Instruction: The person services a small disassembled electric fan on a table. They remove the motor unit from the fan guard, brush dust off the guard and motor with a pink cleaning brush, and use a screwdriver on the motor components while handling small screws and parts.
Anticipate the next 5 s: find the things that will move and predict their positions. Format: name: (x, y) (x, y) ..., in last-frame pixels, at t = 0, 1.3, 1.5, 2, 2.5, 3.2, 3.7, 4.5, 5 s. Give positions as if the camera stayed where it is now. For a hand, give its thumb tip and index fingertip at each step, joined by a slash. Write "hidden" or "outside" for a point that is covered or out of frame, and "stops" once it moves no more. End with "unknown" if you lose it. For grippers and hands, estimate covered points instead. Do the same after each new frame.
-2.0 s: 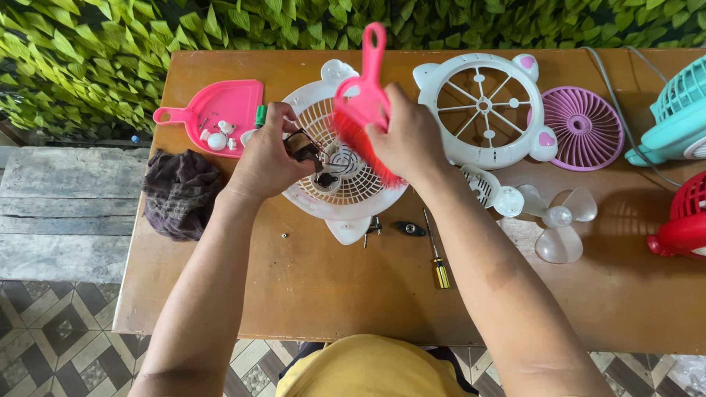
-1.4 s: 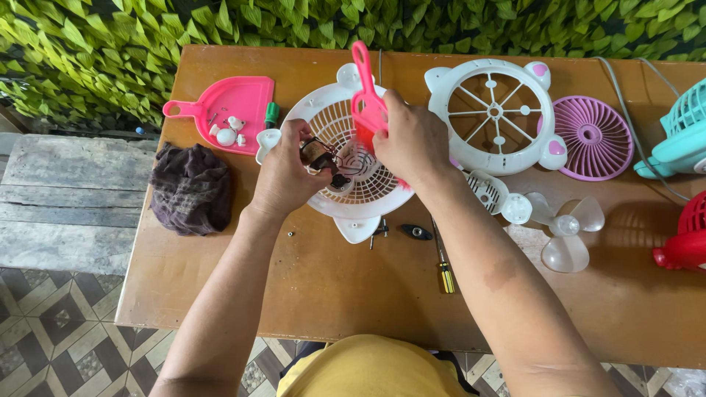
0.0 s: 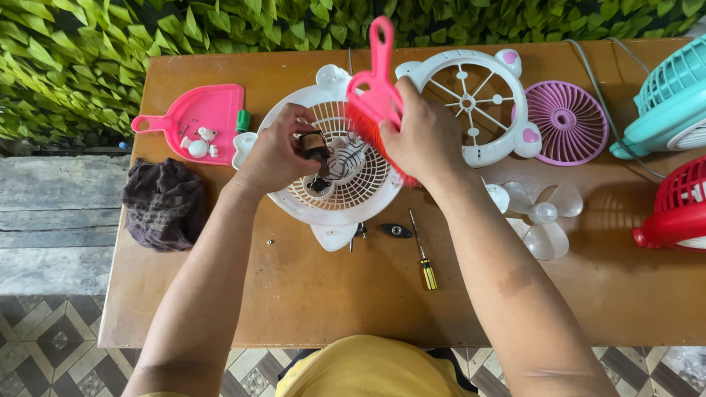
pink hand brush with red bristles: (376, 101) (501, 150) (505, 176) (566, 187) stops
dark motor stator with coil: (312, 147) (401, 138) (407, 166) (395, 205) (387, 214) (384, 213) (421, 204) (489, 186) (489, 186)
metal motor rotor with shaft and bracket: (360, 232) (360, 232) (360, 232) (360, 232) (401, 274) (416, 243) (351, 191) (401, 210) (499, 201)
left hand: (320, 167)/(312, 119) (391, 152)/(382, 133) (394, 174)/(385, 157) (388, 213)/(383, 192) (381, 217)/(378, 187) (377, 196)/(377, 181) (339, 196)/(343, 184) (397, 217)/(389, 205) (493, 211)/(477, 192)
right hand: (386, 122)/(398, 101) (499, 165)/(516, 159) (505, 185)/(528, 169) (379, 283)/(395, 250) (405, 294)/(398, 266) (419, 254)/(411, 233) (361, 185)/(349, 191) (413, 218)/(412, 211) (510, 208)/(511, 194)

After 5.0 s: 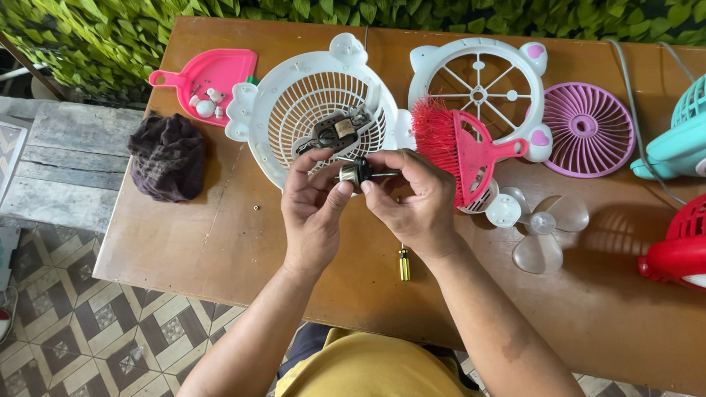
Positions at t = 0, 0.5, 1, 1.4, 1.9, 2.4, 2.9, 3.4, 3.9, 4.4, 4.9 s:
metal motor rotor with shaft and bracket: (355, 173) (318, 174) (292, 175) (322, 174) (351, 186) (359, 185) (339, 190) (340, 190) (342, 186) (360, 180) (353, 180)
left hand: (346, 186)/(328, 155) (314, 185)/(303, 148) (296, 182)/(292, 148) (316, 184)/(313, 152) (345, 191)/(342, 168) (351, 189)/(348, 167) (336, 200)/(326, 175) (329, 183)/(335, 175) (329, 167)/(336, 172) (326, 172)/(337, 166) (333, 175)/(337, 178)
right hand: (368, 184)/(371, 162) (330, 189)/(331, 155) (295, 193)/(289, 148) (321, 199)/(327, 150) (348, 209)/(353, 163) (362, 201)/(374, 170) (352, 201)/(366, 177) (342, 205)/(352, 177) (351, 206)/(373, 163) (372, 190)/(368, 195) (362, 195)/(360, 201)

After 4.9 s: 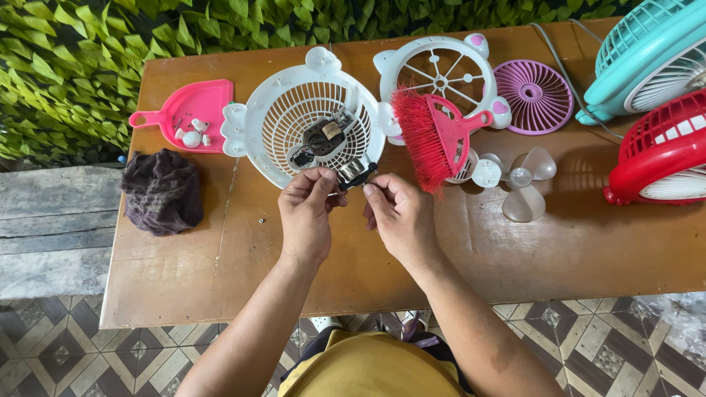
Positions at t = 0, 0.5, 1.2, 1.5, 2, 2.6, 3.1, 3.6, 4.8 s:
metal motor rotor with shaft and bracket: (354, 172) (353, 180) (352, 188) (389, 171) (391, 185) (383, 189) (392, 193) (392, 184) (389, 179)
black oval motor bracket: hidden hidden hidden (376, 198) (376, 198) (374, 199) (380, 202) (380, 190) (373, 182)
left hand: (328, 175)/(333, 177) (332, 157)/(341, 154) (356, 163)/(354, 167) (338, 150)/(342, 156) (359, 169)/(360, 170) (400, 215)/(358, 176) (402, 215)/(372, 188) (402, 210)/(370, 173) (378, 201)/(361, 165)
right hand: (367, 187)/(364, 195) (367, 191)/(367, 198) (369, 194)/(368, 201) (407, 162)/(410, 165) (397, 164)/(409, 163) (382, 176)/(397, 176) (410, 171)/(411, 178) (412, 167)/(419, 171) (419, 164)/(422, 171)

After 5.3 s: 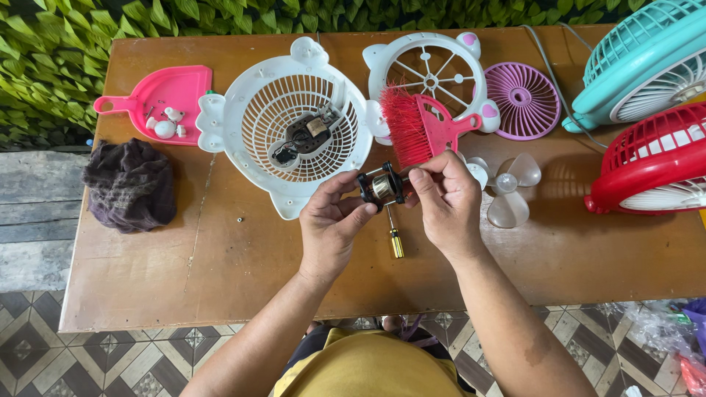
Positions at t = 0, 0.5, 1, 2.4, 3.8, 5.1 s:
metal motor rotor with shaft and bracket: (384, 185) (382, 183) (384, 185) (366, 193) (328, 191) (348, 243)
black oval motor bracket: (367, 190) (366, 185) (367, 186) (351, 195) (302, 190) (253, 189)
left hand: (370, 208)/(355, 174) (371, 205)/(348, 165) (374, 204)/(359, 169) (356, 211)/(344, 178) (302, 203)/(296, 171) (261, 201)/(249, 180)
right hand: (415, 171)/(418, 176) (414, 168)/(415, 173) (417, 167)/(416, 176) (394, 178)/(400, 186) (355, 173)/(355, 179) (354, 226)/(360, 230)

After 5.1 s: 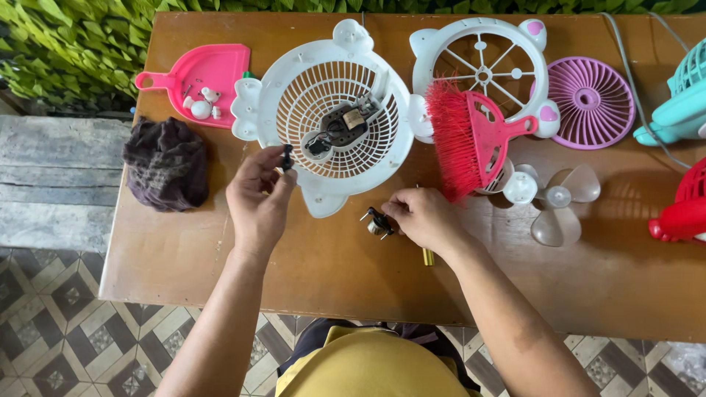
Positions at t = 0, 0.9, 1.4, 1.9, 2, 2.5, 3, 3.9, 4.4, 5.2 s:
pink hand brush with red bristles: (479, 136) (461, 138) (466, 128) (307, 106) (303, 111) (315, 121) (307, 115) (316, 144) (347, 118) (380, 128)
white bowl-shaped fan guard: (335, 117) (335, 117) (335, 117) (318, 129) (316, 127) (313, 119) (312, 118) (312, 119) (316, 122) (325, 122)
metal motor rotor with shaft and bracket: (378, 223) (365, 188) stops
black oval motor bracket: (287, 158) (335, 191) (362, 210) stops
left hand: (294, 171)/(283, 149) (375, 225)/(387, 211) (323, 136)/(314, 107) (280, 148)/(250, 104) (279, 149)/(246, 105) (273, 146)/(237, 100) (270, 134)/(272, 123) (275, 135)/(273, 129) (283, 136)/(284, 125) (289, 122)/(283, 113)
right hand: (385, 206)/(392, 211) (457, 164)/(510, 148) (465, 138)/(477, 123) (329, 116)/(329, 95) (322, 114)/(324, 94) (329, 110)/(336, 86) (322, 115)/(329, 94) (334, 141)/(341, 126) (365, 135)/(366, 117) (394, 141)/(398, 119)

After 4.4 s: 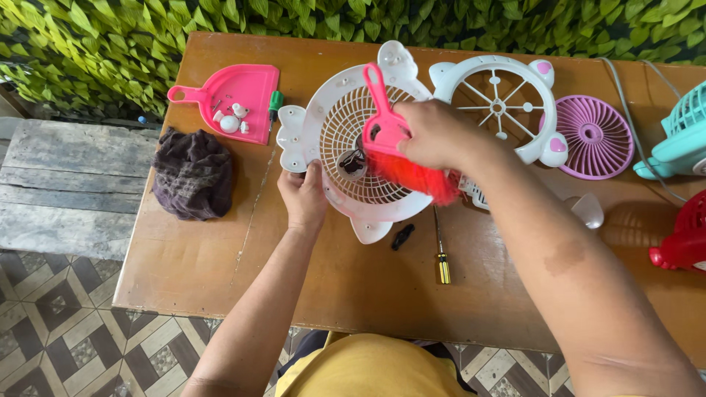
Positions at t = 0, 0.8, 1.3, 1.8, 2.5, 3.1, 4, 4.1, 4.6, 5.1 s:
pink hand brush with red bristles: (390, 140) (426, 151) (416, 160) (415, 167) (424, 169) (386, 116) (354, 123) (344, 124) (357, 129) (334, 76)
left hand: (318, 154)/(318, 143) (326, 140)/(320, 131) (321, 140)/(314, 130) (324, 138)/(318, 127) (324, 140)/(317, 129) (320, 133)/(312, 123) (309, 129)/(305, 120) (309, 127)/(302, 116) (317, 132)/(313, 119) (315, 126)/(309, 114)
right hand: (403, 157)/(403, 139) (435, 164)/(438, 142) (426, 171)/(431, 148) (425, 176)/(433, 158) (435, 175)/(444, 149) (421, 121)/(401, 115) (386, 117)/(375, 114) (375, 120)/(370, 117) (387, 123)/(383, 124) (360, 82)/(349, 68)

